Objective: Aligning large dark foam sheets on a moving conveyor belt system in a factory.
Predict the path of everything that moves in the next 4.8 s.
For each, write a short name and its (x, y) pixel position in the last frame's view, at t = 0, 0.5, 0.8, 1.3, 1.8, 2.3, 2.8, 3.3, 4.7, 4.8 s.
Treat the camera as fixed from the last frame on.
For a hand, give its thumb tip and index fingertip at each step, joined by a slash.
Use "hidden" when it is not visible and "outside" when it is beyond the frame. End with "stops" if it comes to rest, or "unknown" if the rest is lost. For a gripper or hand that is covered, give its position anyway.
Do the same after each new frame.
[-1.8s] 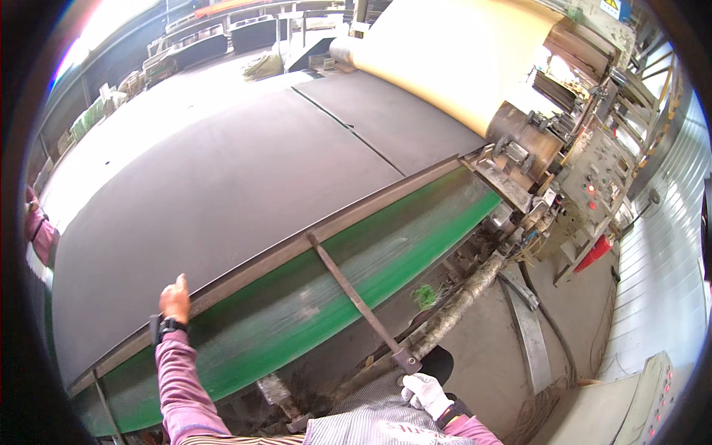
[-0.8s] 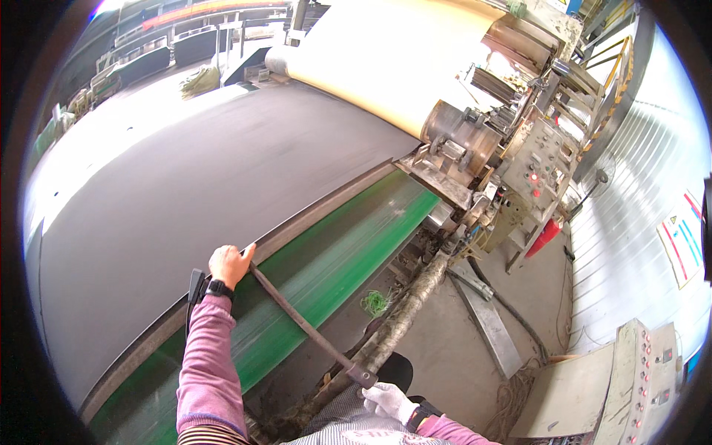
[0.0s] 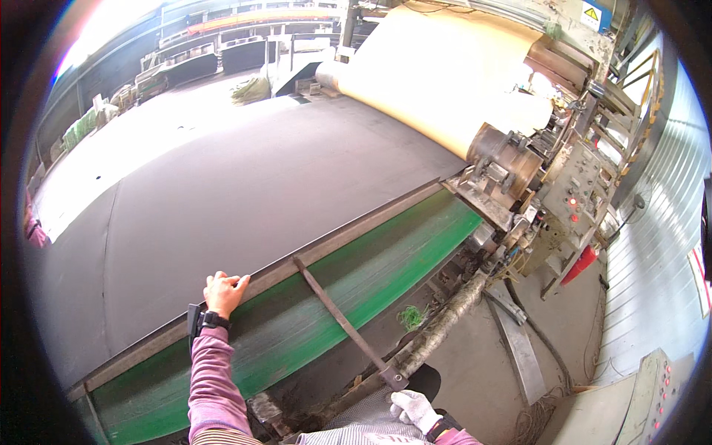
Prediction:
dark gray foam sheet: (273, 178) (311, 174) (316, 173) (319, 167) (319, 167) (319, 167) hidden hidden hidden hidden
dark gray foam sheet: (72, 284) (72, 284) (72, 284) (139, 253) (185, 228) (218, 212) (260, 192) (269, 188) (310, 173) (313, 173)
left hand: (246, 280)/(238, 282) (184, 305)/(185, 292) (217, 295)/(207, 289) (265, 257)/(263, 251) (164, 316)/(153, 318) (168, 295)/(164, 308) (207, 294)/(200, 304) (257, 270)/(256, 270) (229, 285)/(224, 288) (250, 277)/(242, 279)

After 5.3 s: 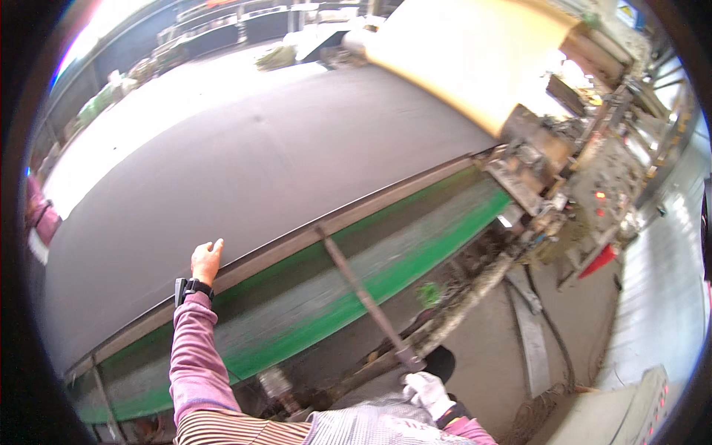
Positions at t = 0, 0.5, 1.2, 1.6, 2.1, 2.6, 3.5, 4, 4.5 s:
dark gray foam sheet: (156, 222) (212, 185) (283, 160) (303, 152) (298, 157) (288, 152) (351, 137) (372, 128) (372, 128)
dark gray foam sheet: hidden hidden (74, 238) (74, 238) (74, 238) (74, 238) (74, 238) (180, 201) (220, 182)
left hand: (222, 244)/(211, 244) (191, 277)/(178, 278) (187, 276)/(183, 289) (269, 241)/(252, 251) (203, 260)/(196, 269) (267, 246)/(258, 244) (304, 228)/(291, 229) (183, 282)/(165, 281) (234, 252)/(224, 255)

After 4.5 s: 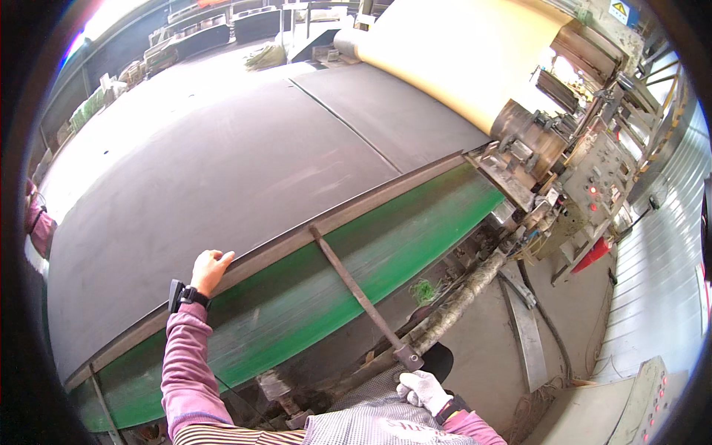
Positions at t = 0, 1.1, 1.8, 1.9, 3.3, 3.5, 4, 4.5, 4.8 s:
dark gray foam sheet: (211, 184) (294, 153) (267, 155) (280, 150) (357, 128) stops
dark gray foam sheet: hidden (61, 276) (61, 276) (61, 276) (131, 230) (145, 215) (225, 181) (276, 156) (289, 147)
left hand: (227, 254)/(217, 258) (289, 230)/(270, 239) (246, 256)/(237, 259) (260, 249)/(251, 251) (178, 268)/(164, 274) (179, 267)/(172, 277) (218, 227)/(216, 223) (205, 259)/(201, 264) (277, 236)/(261, 242)

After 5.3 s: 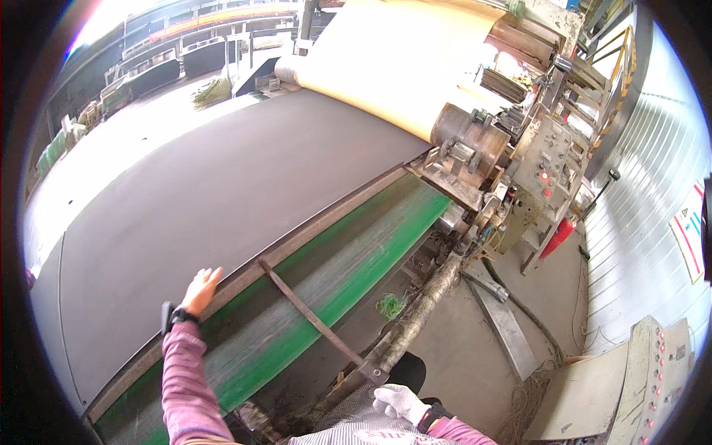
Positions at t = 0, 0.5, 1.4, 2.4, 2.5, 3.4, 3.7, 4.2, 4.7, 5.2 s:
dark gray foam sheet: (228, 189) (210, 195) (256, 183) (318, 143) (318, 143) (318, 143) hidden hidden hidden hidden
dark gray foam sheet: hidden hidden hidden (157, 235) (165, 226) (231, 190) (231, 185) (242, 180) (246, 176) (268, 172)
left hand: (212, 284)/(218, 270) (211, 294)/(194, 301) (223, 282)/(218, 288) (174, 314)/(157, 311) (184, 302)/(170, 302) (209, 284)/(200, 298) (255, 254)/(249, 259) (168, 318)/(166, 325) (214, 289)/(213, 279) (186, 300)/(185, 310)

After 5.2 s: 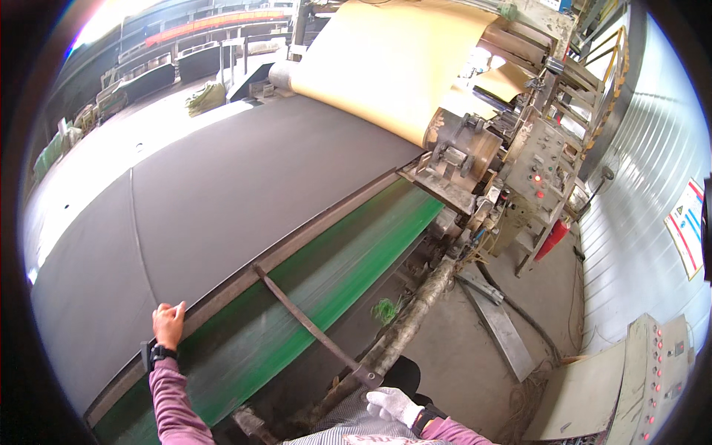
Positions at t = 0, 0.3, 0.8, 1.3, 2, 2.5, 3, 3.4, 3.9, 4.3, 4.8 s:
dark gray foam sheet: (261, 178) (271, 180) (291, 161) (291, 161) hidden hidden hidden hidden hidden hidden hidden
dark gray foam sheet: (89, 284) (89, 284) (128, 260) (171, 228) (251, 181) (251, 174) (194, 217) (216, 204) (237, 195) (255, 178) (297, 159)
dark gray foam sheet: hidden hidden hidden hidden (68, 261) (68, 261) (68, 261) (68, 261) (68, 261) (68, 261) (124, 255)
left hand: (182, 306)/(181, 315) (234, 280)/(226, 281) (155, 319)/(137, 317) (163, 314)/(156, 304) (224, 277)/(210, 268) (284, 213)/(274, 217) (155, 335)/(155, 323) (219, 287)/(203, 299) (172, 317)/(169, 311) (224, 271)/(216, 261) (170, 312)/(153, 312)

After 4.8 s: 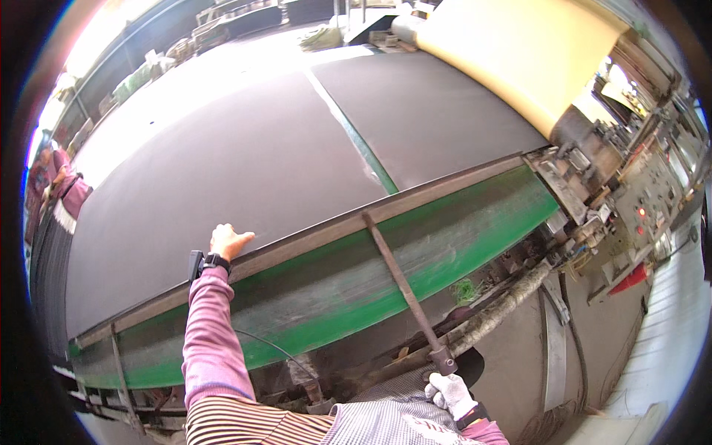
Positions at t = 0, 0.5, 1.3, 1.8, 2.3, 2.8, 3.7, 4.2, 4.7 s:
dark gray foam sheet: (217, 172) (275, 155) (387, 130) (372, 129) (367, 133) (313, 147) (403, 112) stops
dark gray foam sheet: hidden hidden (112, 204) (112, 204) (112, 204) (112, 204) (151, 214) (149, 227) (308, 141)
left hand: (251, 237)/(232, 233) (192, 245)/(189, 257) (336, 211)/(312, 221) (315, 211)/(314, 208) (291, 232)/(282, 234) (244, 248)/(232, 243) (241, 249)/(226, 257) (205, 261)/(199, 275) (219, 256)/(215, 259)

